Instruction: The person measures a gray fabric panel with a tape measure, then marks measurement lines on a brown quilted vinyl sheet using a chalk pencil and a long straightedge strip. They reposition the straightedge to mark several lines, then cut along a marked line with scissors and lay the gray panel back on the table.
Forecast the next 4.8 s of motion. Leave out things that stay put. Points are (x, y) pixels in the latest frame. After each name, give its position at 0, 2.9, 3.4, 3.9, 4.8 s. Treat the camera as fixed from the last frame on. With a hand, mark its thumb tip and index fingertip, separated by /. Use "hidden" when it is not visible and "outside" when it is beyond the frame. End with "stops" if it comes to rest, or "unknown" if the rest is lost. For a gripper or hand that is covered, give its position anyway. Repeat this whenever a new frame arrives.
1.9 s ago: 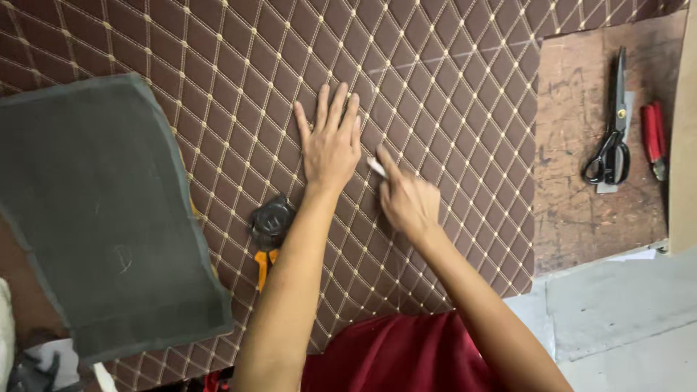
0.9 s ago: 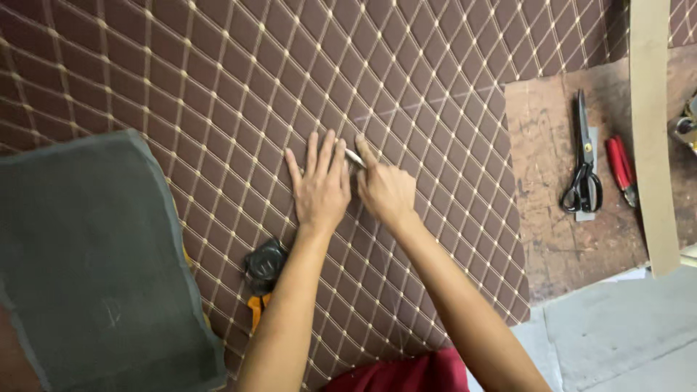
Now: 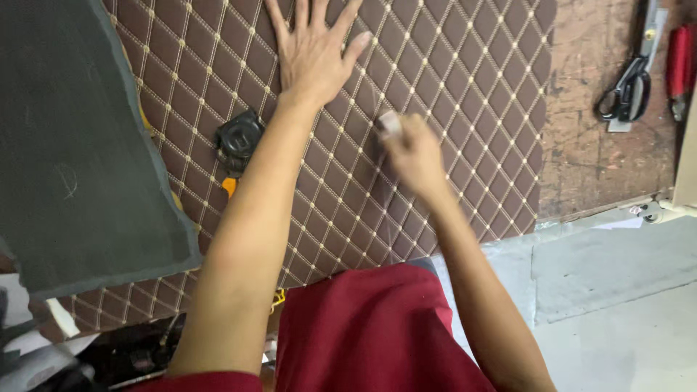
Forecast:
white chalk pencil: (390, 123) (388, 278) (382, 288) (385, 282) (404, 201)
right hand: (385, 136)/(387, 120) (393, 283)/(392, 252) (387, 269)/(386, 262) (389, 269)/(389, 261) (390, 206)/(398, 170)

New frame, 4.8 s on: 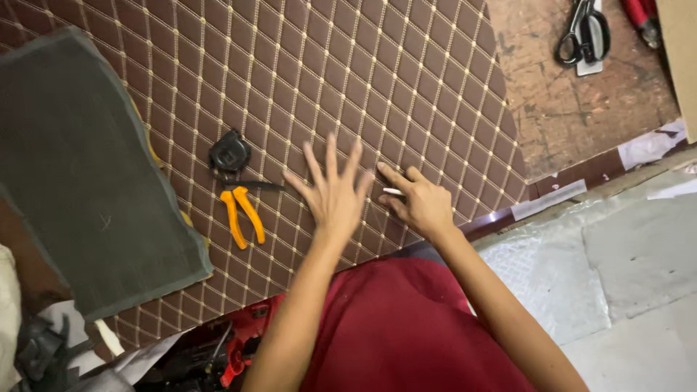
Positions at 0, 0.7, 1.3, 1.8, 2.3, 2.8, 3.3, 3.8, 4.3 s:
white chalk pencil: (393, 192) (405, 194) (615, 89) (656, 33) (571, 214) (494, 290) (500, 289) stops
long tan straightedge strip: (681, 54) (681, 54) (681, 54) outside (533, 62) (483, 123) (493, 138) (489, 138) (485, 132)
left hand: (370, 173)/(357, 142) (376, 183)/(371, 155) (444, 103)/(437, 72) (441, 98)/(436, 70) (435, 76)/(424, 46) (431, 11)/outside (430, 13)/outside (422, 15)/outside (418, 19)/outside
right hand: (381, 199)/(381, 163) (406, 196)/(402, 161) (600, 97)/(604, 87) (622, 60)/(679, 9) (546, 217)/(581, 181) (471, 289)/(510, 262) (477, 290)/(518, 264) stops

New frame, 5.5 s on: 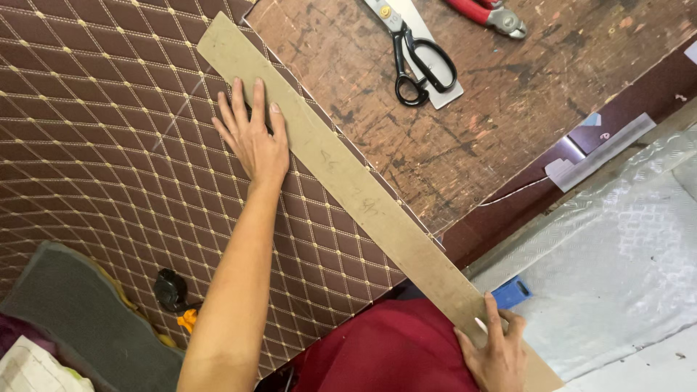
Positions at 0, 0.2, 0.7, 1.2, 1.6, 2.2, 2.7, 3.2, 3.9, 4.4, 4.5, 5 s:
white chalk pencil: (481, 326) (482, 326) (481, 325) (482, 329) (484, 328) (486, 326) (494, 304) (405, 200) (373, 165) (294, 77) (281, 63) (239, 21)
long tan straightedge strip: (368, 205) (365, 204) (360, 200) (360, 201) (362, 199) (362, 199) (363, 198) (364, 190) (364, 190) (362, 189) (363, 187) (360, 184)
left hand: (274, 108)/(259, 80) (272, 108)/(259, 79) (272, 109)/(258, 81) (268, 108)/(254, 80) (268, 108)/(255, 81) (268, 108)/(255, 80) (291, 118)/(254, 78) (324, 157)/(258, 79) (330, 156)/(262, 78) stops
right hand: (456, 332)/(489, 294) (457, 333)/(490, 294) (457, 332)/(490, 294) (459, 335)/(491, 298) (461, 334)/(493, 296) (461, 333)/(494, 295) (470, 308)/(492, 275) (413, 218)/(407, 191) (388, 176)/(380, 164) (312, 90)/(303, 81) (300, 75)/(290, 66) (256, 30)/(244, 19)

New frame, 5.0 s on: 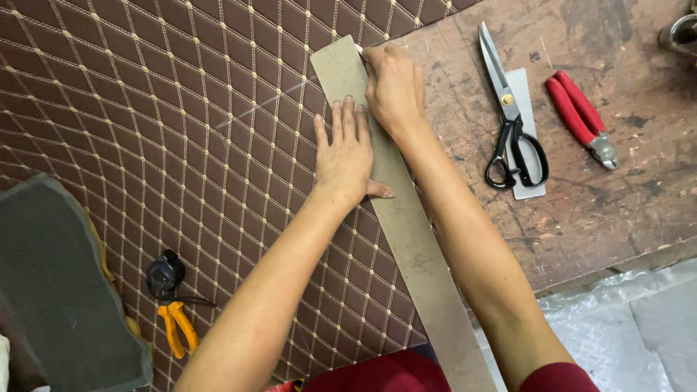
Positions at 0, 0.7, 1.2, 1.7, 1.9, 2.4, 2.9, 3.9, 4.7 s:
white chalk pencil: (359, 50) (467, 302) (506, 327) (553, 365) outside outside (604, 34) hidden hidden
long tan straightedge strip: (409, 240) (423, 264) (419, 259) (450, 233) outside outside (682, 268) stops
black-handled scissors: (511, 115) (511, 115) (511, 115) (511, 115) (511, 115) (511, 115) (511, 115) (513, 151) (501, 369)
left hand: (389, 201)/(356, 106) (385, 199)/(354, 115) (380, 196)/(351, 108) (358, 202)/(331, 170) (374, 204)/(356, 178) (376, 198)/(359, 172) (374, 199)/(360, 172) (408, 237)/(388, 199) (442, 337)/(443, 289)
right hand: (372, 64)/(363, 50) (486, 327)/(475, 311) (510, 363)/(502, 339) (536, 388)/(534, 383) (687, 327)/(682, 340) outside (595, 74)/(588, 54) (508, 154)/(524, 127) outside

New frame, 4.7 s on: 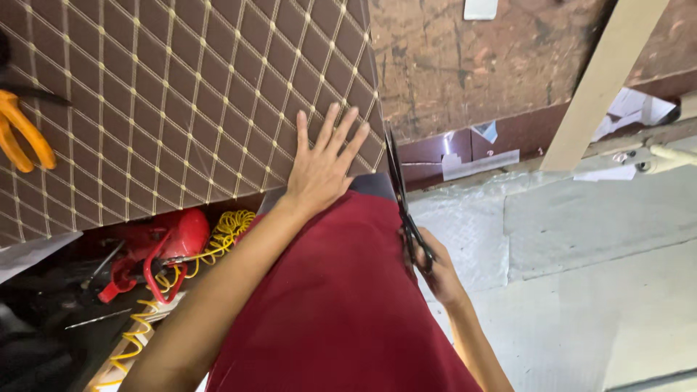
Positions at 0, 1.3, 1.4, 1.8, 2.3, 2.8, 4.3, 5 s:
black-handled scissors: (404, 209) (392, 196) (392, 195) (388, 185) (386, 167) (381, 143) (370, 70) (363, 23)
left hand: (356, 180)/(367, 125) (360, 177)/(372, 124) (359, 177)/(371, 124) (356, 179)/(371, 126) (357, 179)/(372, 127) (356, 181)/(371, 127) (348, 188)/(362, 139) outside
right hand: (420, 251)/(401, 235) (396, 224)/(391, 207) (395, 223)/(391, 206) (393, 213)/(388, 198) (390, 197)/(387, 181) (388, 181)/(383, 167) (384, 137)/(381, 121) (384, 123)/(384, 107)

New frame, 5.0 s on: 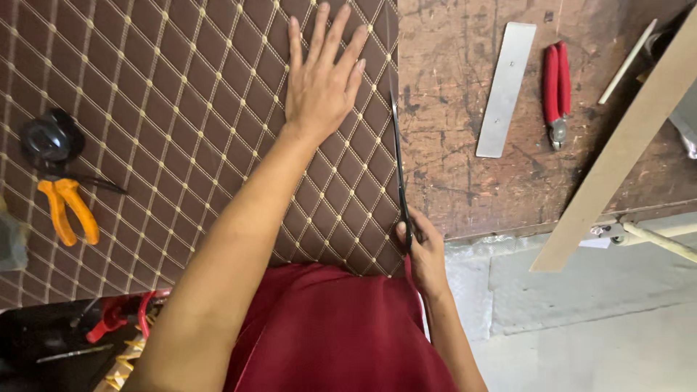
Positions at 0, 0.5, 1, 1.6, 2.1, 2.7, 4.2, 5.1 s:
black-handled scissors: (401, 183) (400, 175) (401, 162) (399, 145) (400, 135) (401, 123) (396, 70) (514, 27)
left hand: (360, 63)/(363, 28) (360, 65)/(364, 29) (360, 67)/(364, 30) (361, 68)/(364, 32) (354, 2)/outside (355, 5)/outside (355, 9)/outside (415, 28)/outside
right hand: (400, 226)/(399, 205) (396, 216)/(395, 198) (394, 201)/(392, 185) (393, 179)/(393, 162) (393, 178)/(395, 159) (395, 161)/(395, 149) (388, 113)/(389, 104) (566, 68)/(550, 60)

